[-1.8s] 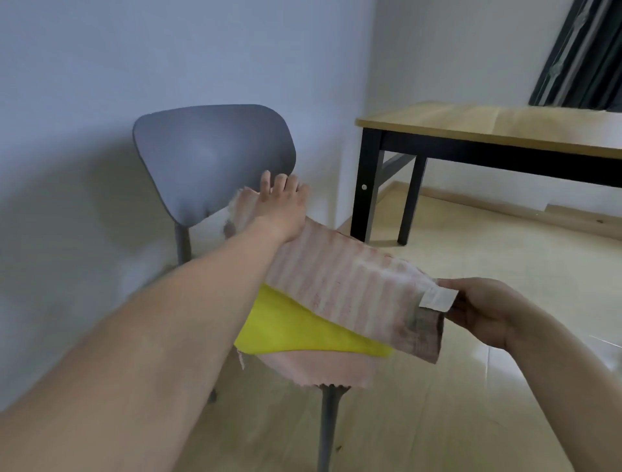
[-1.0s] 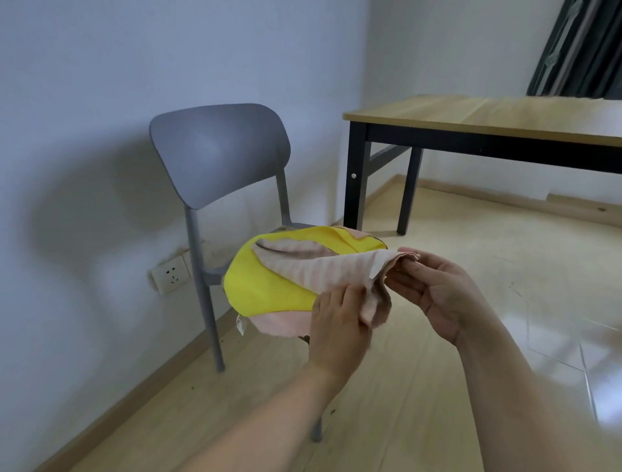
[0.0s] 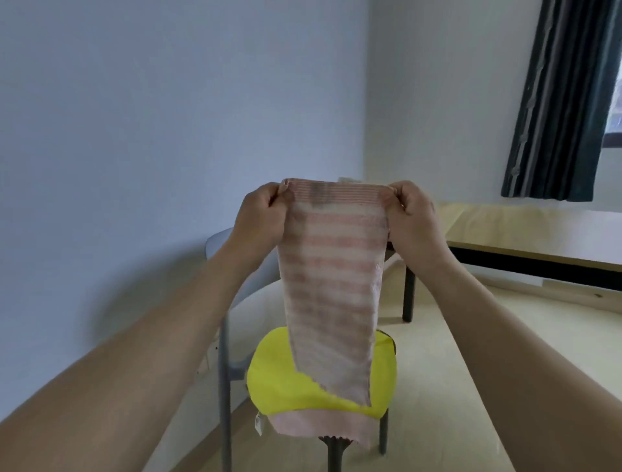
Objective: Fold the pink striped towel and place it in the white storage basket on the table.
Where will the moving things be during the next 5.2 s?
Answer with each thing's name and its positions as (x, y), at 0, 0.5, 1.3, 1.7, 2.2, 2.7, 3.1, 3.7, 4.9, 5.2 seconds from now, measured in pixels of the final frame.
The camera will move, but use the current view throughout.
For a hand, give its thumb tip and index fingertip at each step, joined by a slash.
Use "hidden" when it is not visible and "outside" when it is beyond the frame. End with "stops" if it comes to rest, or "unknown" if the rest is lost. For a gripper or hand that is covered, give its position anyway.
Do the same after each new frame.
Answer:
pink striped towel: (332, 287) (335, 295) (329, 398) (331, 409) (334, 403) (333, 409) (335, 410) (332, 401) (332, 389) (333, 387)
left hand: (287, 183)/(289, 209) (276, 176)/(288, 178) (288, 418)/(290, 428) (298, 425)/(308, 425) (299, 409)/(294, 425) (304, 438)/(307, 439) (302, 436)/(305, 420) (295, 437)/(303, 427) (295, 401)/(302, 396) (303, 430)/(310, 398)
right hand: (385, 188)/(378, 200) (372, 143)/(367, 153) (367, 411)/(368, 419) (370, 439)/(374, 451) (367, 409)/(370, 419) (365, 448)/(366, 451) (370, 452)/(373, 430) (370, 457)/(360, 436) (368, 417)/(366, 395) (368, 407)/(360, 399)

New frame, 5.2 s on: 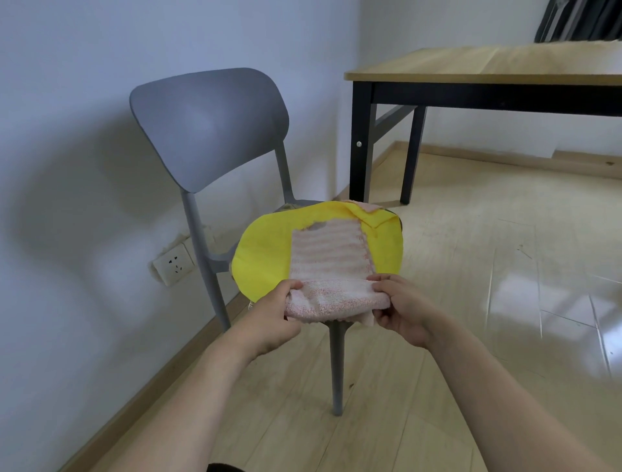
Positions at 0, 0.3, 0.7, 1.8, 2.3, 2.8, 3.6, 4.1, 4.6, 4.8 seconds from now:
pink striped towel: (333, 272) (331, 258) (332, 259) (331, 237) (331, 239) (321, 256) (322, 263) (322, 248) outside outside
left hand: (300, 320)/(307, 287) (301, 265)/(303, 266) (301, 254)/(293, 244) (299, 217)/(294, 220) (305, 216)/(299, 228) (298, 227)/(292, 238) (300, 237)/(292, 250) (300, 218)/(299, 228) outside outside
right hand: (376, 290)/(365, 283) (370, 287)/(366, 283) (366, 258)/(371, 271) (352, 214)/(355, 227) (342, 209)/(350, 222) (334, 228)/(341, 242) (336, 230)/(348, 247) (340, 199)/(342, 216) outside outside

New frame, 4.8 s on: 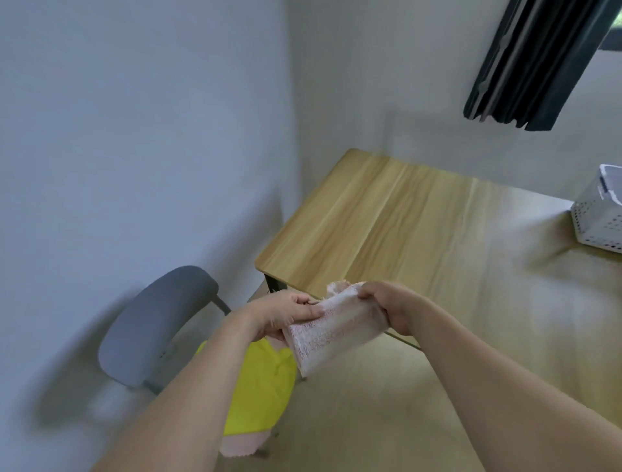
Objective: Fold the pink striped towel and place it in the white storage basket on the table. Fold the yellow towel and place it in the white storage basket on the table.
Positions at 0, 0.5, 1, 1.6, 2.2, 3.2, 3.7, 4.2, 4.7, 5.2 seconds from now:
pink striped towel: (335, 329) (466, 287) (591, 261) outside outside outside outside hidden hidden hidden
left hand: (329, 310)/(324, 316) (477, 270)/(473, 272) outside outside outside outside outside (576, 380)/(537, 354) (297, 444)/(277, 413) (176, 407)/(177, 385)
right hand: (354, 295)/(354, 300) (509, 257)/(496, 262) outside outside outside outside outside outside (391, 427)/(371, 384) (244, 385)/(242, 360)

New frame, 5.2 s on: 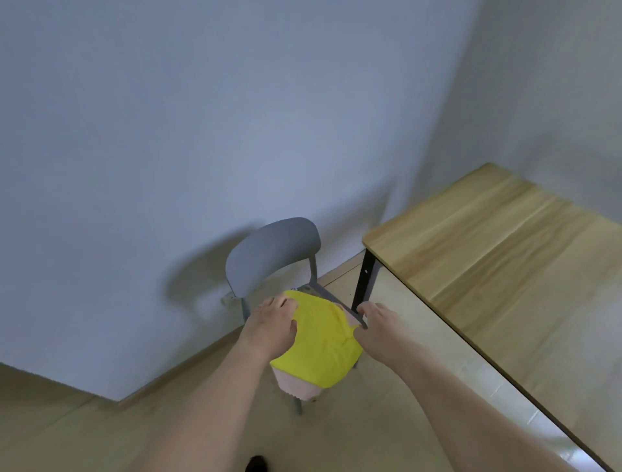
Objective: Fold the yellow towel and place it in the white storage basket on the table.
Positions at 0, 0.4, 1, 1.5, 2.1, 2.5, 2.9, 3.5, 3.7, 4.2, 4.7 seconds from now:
yellow towel: (317, 339) (317, 339) (317, 339) (300, 347) (301, 343) (300, 351) (291, 375) (297, 371) (294, 377) (278, 421) (282, 398)
left hand: (293, 319)/(295, 303) (293, 316)/(299, 309) (299, 345)/(301, 335) (286, 373)/(291, 366) (269, 348)/(276, 345) (248, 346)/(255, 343) (238, 347)/(244, 345) (245, 342)/(251, 345) (243, 363)/(239, 368) (253, 364)/(257, 368) (267, 377)/(264, 382)
right hand: (359, 325)/(357, 306) (318, 328)/(320, 314) (313, 362)/(317, 357) (299, 380)/(304, 368) (330, 374)/(329, 362) (350, 393)/(350, 380) (348, 400)/(346, 390) (358, 392)/(359, 382) (358, 398)/(359, 387) (325, 388)/(317, 387) (323, 388)/(314, 384)

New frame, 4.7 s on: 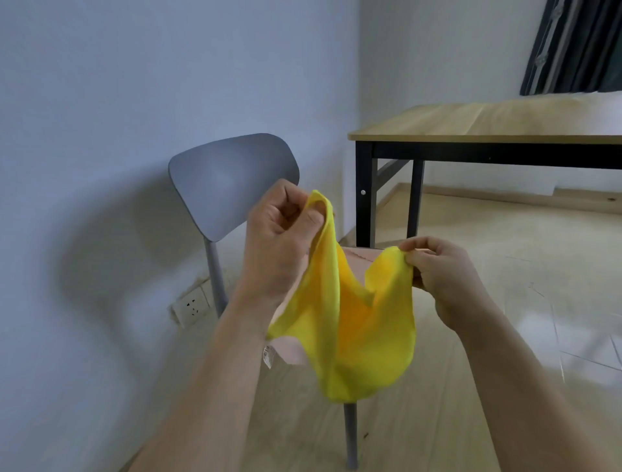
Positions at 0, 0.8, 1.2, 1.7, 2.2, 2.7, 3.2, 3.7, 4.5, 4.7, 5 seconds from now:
yellow towel: (350, 316) (329, 326) (331, 337) (362, 318) (352, 318) (323, 223) (334, 327) (333, 304) (337, 292) (349, 275) (335, 309)
left hand: (318, 209)/(317, 213) (315, 249)/(321, 263) (327, 258)/(322, 260) (302, 268)/(305, 288) (279, 251)/(284, 250) (255, 159)/(267, 150) (310, 384)/(298, 372) (299, 281)/(293, 280) (299, 266)/(297, 280) (297, 252)/(304, 276) (300, 307)/(295, 306)
right hand: (412, 258)/(397, 252) (341, 271)/(339, 252) (334, 269)/(337, 267) (395, 241)/(398, 237) (394, 230)/(386, 226) (375, 130)/(367, 122) (388, 330)/(392, 336) (369, 268)/(359, 269) (359, 246)/(356, 250) (351, 211)/(344, 213) (359, 287)/(362, 268)

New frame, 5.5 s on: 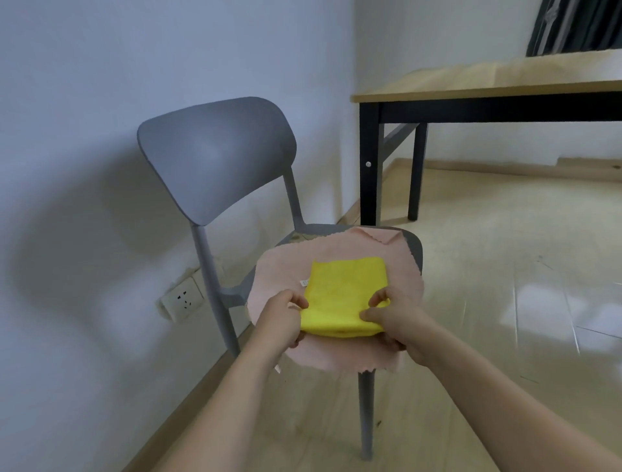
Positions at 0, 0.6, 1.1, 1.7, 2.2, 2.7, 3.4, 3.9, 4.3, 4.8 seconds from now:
yellow towel: (345, 297) (345, 274) (352, 275) (367, 275) (367, 258) outside outside outside outside outside
left hand: (288, 314)/(308, 307) (312, 266)/(313, 276) (313, 264)/(306, 268) (335, 232)/(334, 237) (335, 228)/(338, 233) outside outside outside outside outside
right hand: (362, 314)/(371, 307) (373, 272)/(383, 286) (383, 267)/(388, 262) (399, 224)/(393, 243) (397, 217)/(400, 230) outside outside outside outside outside

